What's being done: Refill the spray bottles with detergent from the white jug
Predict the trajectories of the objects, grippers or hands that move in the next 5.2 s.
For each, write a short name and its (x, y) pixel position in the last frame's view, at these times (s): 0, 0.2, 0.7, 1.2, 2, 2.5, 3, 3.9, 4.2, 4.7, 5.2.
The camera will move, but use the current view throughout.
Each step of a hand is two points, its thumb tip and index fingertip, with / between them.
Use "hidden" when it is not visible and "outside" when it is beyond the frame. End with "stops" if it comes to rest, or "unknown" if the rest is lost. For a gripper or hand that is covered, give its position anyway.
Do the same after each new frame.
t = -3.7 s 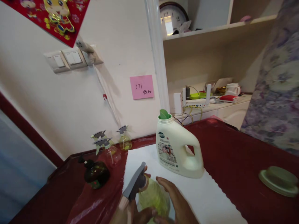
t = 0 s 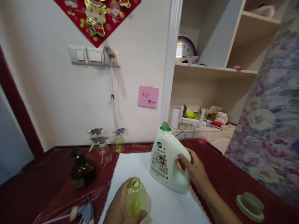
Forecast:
white detergent jug with green spout: (170, 161) (167, 161) (167, 169) (177, 179) (170, 178) (172, 177) (172, 176) (171, 175) (169, 176) stops
right hand: (179, 153)/(181, 148) (177, 152)/(180, 148) (174, 157)/(181, 150) (181, 174)/(184, 159) (174, 186)/(174, 168) (177, 188)/(176, 168) unknown

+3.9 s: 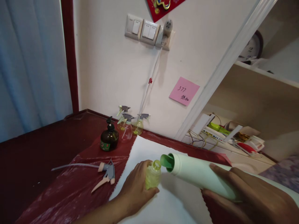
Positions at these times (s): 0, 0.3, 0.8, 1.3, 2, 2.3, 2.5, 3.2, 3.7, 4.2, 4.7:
right hand: (214, 191)/(214, 170) (215, 190)/(214, 169) (214, 190)/(213, 169) (214, 189)/(213, 168) (215, 188)/(215, 167) (215, 188)/(215, 167) (215, 189)/(214, 168) (217, 190)/(215, 168) (220, 190)/(217, 168) (221, 190)/(216, 165) (223, 190)/(224, 166)

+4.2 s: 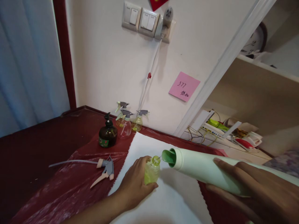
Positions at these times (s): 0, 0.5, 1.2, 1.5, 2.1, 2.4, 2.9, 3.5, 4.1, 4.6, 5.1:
white detergent jug with green spout: (214, 170) (214, 170) (214, 171) (215, 171) (215, 171) (215, 172) (215, 172) (214, 172) (214, 172) (212, 172) (207, 176)
right hand: (220, 185)/(216, 161) (222, 185)/(224, 161) (223, 185)/(219, 162) (223, 185)/(219, 163) (223, 186)/(217, 165) (222, 185)/(221, 162) (222, 184)/(219, 165) (222, 186)/(223, 162) (219, 186)/(223, 161) (217, 185)/(216, 164) (211, 174)/(215, 159)

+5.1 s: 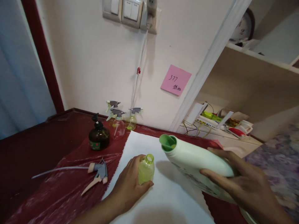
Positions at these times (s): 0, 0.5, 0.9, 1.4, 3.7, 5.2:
grey and pink trigger spray head with tube: (100, 171) (100, 171) (100, 171) (100, 171) (143, 131) (152, 157)
white detergent jug with green spout: (201, 169) (182, 142) (174, 140) (178, 140) stops
left hand: (148, 181)/(145, 158) (147, 176)/(142, 155) (146, 175)/(141, 155) (148, 177)/(144, 154) (152, 132)/(150, 129) (156, 159)/(153, 152)
right hand: (203, 168)/(207, 152) (199, 137)/(203, 136) (190, 137)/(192, 136) (145, 177)/(149, 152) (140, 176)/(144, 155) (148, 174)/(158, 146)

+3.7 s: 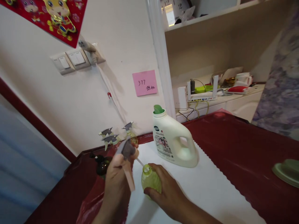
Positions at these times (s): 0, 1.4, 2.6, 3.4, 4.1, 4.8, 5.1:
translucent yellow spray bottle body: (151, 181) (150, 188) (146, 190) (149, 190) (147, 191) (145, 192) (148, 191)
grey and pink trigger spray head with tube: (126, 151) (149, 167) (142, 162) (146, 162) stops
left hand: (130, 149)/(133, 145) (149, 169)/(149, 162) (154, 178)/(148, 163) (156, 173)/(150, 163) (152, 174)/(152, 161) (150, 173)/(154, 163) (158, 178)/(151, 160)
right hand: (148, 191)/(147, 167) (152, 185)/(154, 153) (145, 166)/(143, 172) (149, 167)/(148, 173) (151, 165)/(149, 170) stops

